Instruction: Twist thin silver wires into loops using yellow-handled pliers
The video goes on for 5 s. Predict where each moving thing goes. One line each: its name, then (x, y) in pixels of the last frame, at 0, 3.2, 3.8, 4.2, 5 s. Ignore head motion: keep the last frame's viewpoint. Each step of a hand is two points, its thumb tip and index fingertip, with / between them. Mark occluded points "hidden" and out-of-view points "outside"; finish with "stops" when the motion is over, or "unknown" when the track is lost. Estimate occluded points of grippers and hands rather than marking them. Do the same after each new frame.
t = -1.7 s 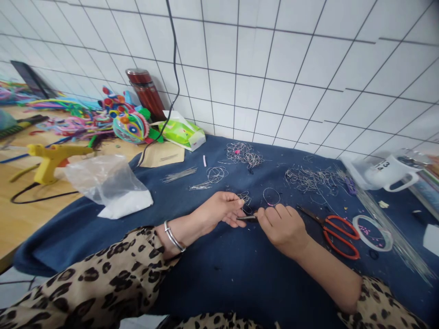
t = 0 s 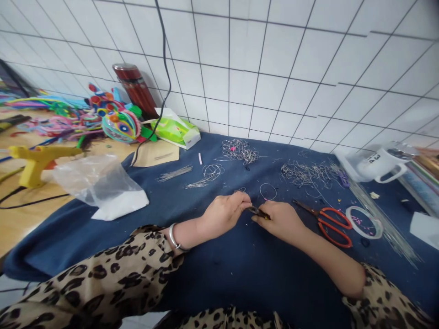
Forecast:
yellow-handled pliers: (260, 213) hidden hidden hidden (277, 205)
short bent silver wire: (250, 207) (244, 200) (242, 199) (246, 195) (262, 196)
left hand: (248, 204)/(249, 203) (241, 196)/(243, 200) (239, 198)/(242, 202) (243, 194)/(244, 197) (261, 192)/(265, 195)

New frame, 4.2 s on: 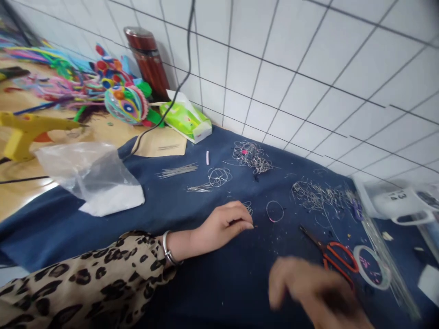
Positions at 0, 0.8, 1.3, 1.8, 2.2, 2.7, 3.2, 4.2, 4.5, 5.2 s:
yellow-handled pliers: hidden (287, 242) (295, 230) (315, 220) (311, 223) (311, 221) (300, 225) (268, 221) (275, 215) (273, 218)
silver wire hoop with pink beads: (275, 211) (275, 211) (275, 211) (275, 211) (275, 211) (270, 221) (265, 227) (237, 234) (249, 224) (244, 229)
short bent silver wire: (254, 227) (270, 228) (279, 212) (308, 202) (303, 202) (303, 200) (291, 208) (254, 209) (259, 198) (258, 207)
left hand: (251, 226)/(251, 228) (274, 229)/(278, 232) (278, 212)/(280, 212) (287, 219)/(291, 214) (278, 206)/(279, 206) (273, 224)/(267, 218) (273, 220)/(270, 221) (252, 213)/(252, 221) (263, 205)/(260, 209) (259, 212)/(261, 217)

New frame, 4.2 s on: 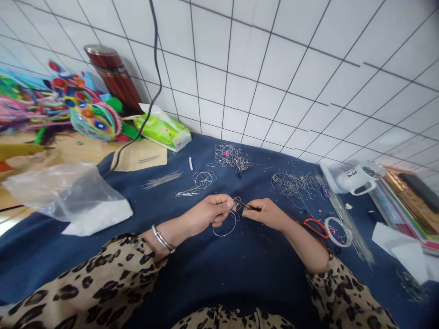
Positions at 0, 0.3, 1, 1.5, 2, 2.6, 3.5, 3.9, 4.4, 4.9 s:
yellow-handled pliers: (250, 207) (255, 202) (254, 205) (255, 201) (260, 204) (265, 201) (257, 207) (257, 208) (257, 204) (253, 219)
silver wire hoop with pink beads: (224, 223) (241, 212) (238, 214) (246, 215) (254, 214) (257, 209) (253, 217) (252, 219) (247, 214) (228, 226)
short bent silver wire: (237, 200) (240, 190) (241, 199) (243, 195) (246, 197) (254, 192) (245, 204) (244, 206) (242, 212) (239, 218)
left hand: (234, 202)/(235, 209) (242, 195)/(241, 199) (241, 201)/(243, 206) (241, 207)/(244, 203) (246, 208)/(246, 204) (245, 207)/(248, 210) (246, 212)/(244, 217) (244, 214)/(244, 217) (240, 208)/(238, 214) (224, 220)/(224, 227)
right hand: (245, 213)/(248, 218) (252, 206)/(259, 212) (249, 209)/(257, 215) (252, 204)/(254, 211) (254, 205)/(260, 214) (258, 201)/(260, 207) (252, 210)/(260, 216) (251, 210)/(259, 217) (252, 207)/(263, 213) (260, 218)/(262, 219)

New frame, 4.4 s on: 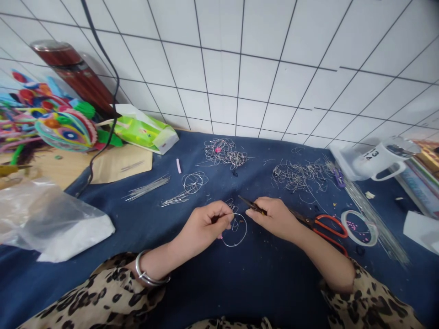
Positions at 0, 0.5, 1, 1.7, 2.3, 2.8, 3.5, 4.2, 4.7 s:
yellow-handled pliers: (254, 207) (252, 225) (244, 218) (243, 220) (247, 210) (243, 210) (250, 216) (253, 209) (252, 208)
silver wire hoop with pink beads: (234, 229) (211, 249) (209, 252) (212, 250) (238, 224) (238, 224) (234, 226) (232, 223) (231, 221)
short bent silver wire: (236, 218) (234, 226) (234, 226) (232, 227) (232, 208) (228, 209) (233, 218) (233, 208) (233, 207)
left hand: (232, 216)/(231, 222) (214, 232)/(214, 240) (215, 235)/(212, 245) (216, 233)/(215, 242) (237, 222)/(237, 225) (235, 220)/(237, 222) (229, 225)/(229, 231) (228, 214)/(227, 217) (229, 214)/(231, 213)
right hand: (249, 212)/(263, 218) (260, 222)/(263, 224) (256, 213)/(256, 218) (254, 213)/(253, 218) (256, 209)/(255, 209) (255, 211)/(253, 208) (248, 224)/(252, 225) (249, 214)/(260, 220) (249, 214)/(258, 220)

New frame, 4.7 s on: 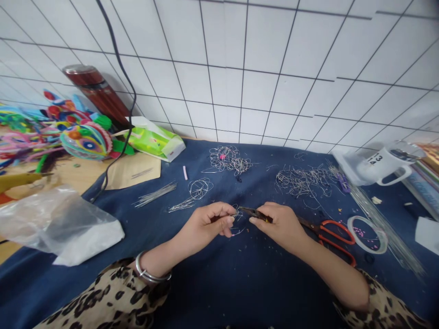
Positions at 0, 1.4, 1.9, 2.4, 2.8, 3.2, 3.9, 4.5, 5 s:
silver wire hoop with pink beads: (236, 226) (236, 230) (232, 233) (231, 232) (231, 232) (231, 231) (232, 234) (235, 230) (234, 234)

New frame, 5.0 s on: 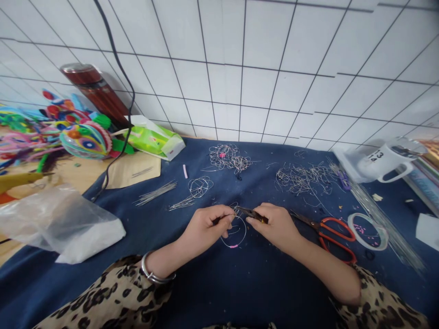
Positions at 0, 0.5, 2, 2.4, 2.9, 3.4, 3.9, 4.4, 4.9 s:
yellow-handled pliers: (254, 214) (254, 212) (250, 218) (250, 217) (249, 217) (250, 215) (248, 207) stops
silver wire hoop with pink beads: (234, 231) (231, 229) (231, 232) (229, 230) (229, 228) (225, 231) (224, 218) (227, 209) (229, 212)
short bent silver wire: (237, 210) (235, 209) (233, 218) (235, 217) (235, 216) (235, 213) (233, 205) (234, 196) (233, 199)
left hand: (232, 218)/(235, 222) (230, 215)/(232, 220) (232, 218)/(233, 225) (231, 218)/(232, 225) (231, 217)/(233, 222) (232, 216)/(234, 221) (230, 206)/(231, 210) (232, 194)/(232, 201) (233, 199)/(232, 205)
right hand: (250, 218)/(256, 226) (251, 217)/(256, 223) (255, 218)/(255, 216) (255, 218)/(257, 218) (253, 220)/(257, 222) (252, 217)/(256, 219) (248, 208)/(252, 209) (242, 206)/(253, 213) (242, 210)/(251, 216)

